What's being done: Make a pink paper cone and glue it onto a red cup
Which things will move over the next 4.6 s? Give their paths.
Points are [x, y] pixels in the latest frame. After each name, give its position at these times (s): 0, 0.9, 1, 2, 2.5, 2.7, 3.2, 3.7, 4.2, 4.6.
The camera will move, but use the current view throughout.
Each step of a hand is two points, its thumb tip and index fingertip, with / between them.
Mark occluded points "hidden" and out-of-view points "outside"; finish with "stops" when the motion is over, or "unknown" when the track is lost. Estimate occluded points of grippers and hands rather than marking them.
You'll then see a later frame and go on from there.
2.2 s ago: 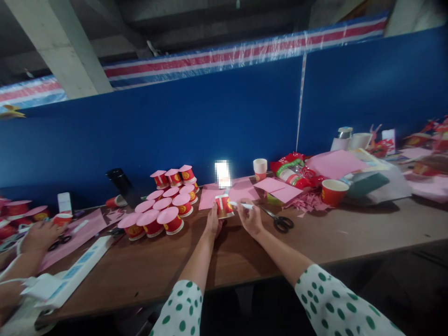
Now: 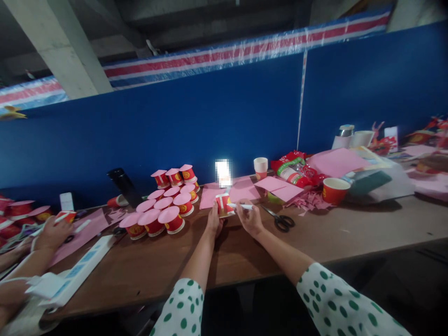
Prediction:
red paper cup with white tape strips: [225, 204] [223, 205] [223, 205] [216, 201] [219, 202] [219, 201] [220, 200] [218, 200] [220, 199] [222, 200]
white pen-shaped tool: [242, 206] [246, 202] [245, 202] [232, 197] [235, 202] [234, 203] [235, 203] [239, 199] [236, 202] [237, 202]
left hand: [217, 200]/[226, 201] [215, 201]/[224, 200] [215, 201]/[224, 200] [213, 201]/[216, 200] [216, 202]/[216, 199] [216, 202]/[216, 199] [217, 202]/[216, 198] [215, 202]/[218, 200] stops
right hand: [238, 205]/[236, 208] [242, 200]/[239, 198] [241, 202]/[238, 197] [231, 201]/[226, 193] [234, 203]/[229, 197] [232, 205]/[228, 199] [234, 204]/[229, 198] [237, 199]/[233, 194] [233, 202]/[229, 197] [233, 201]/[229, 196]

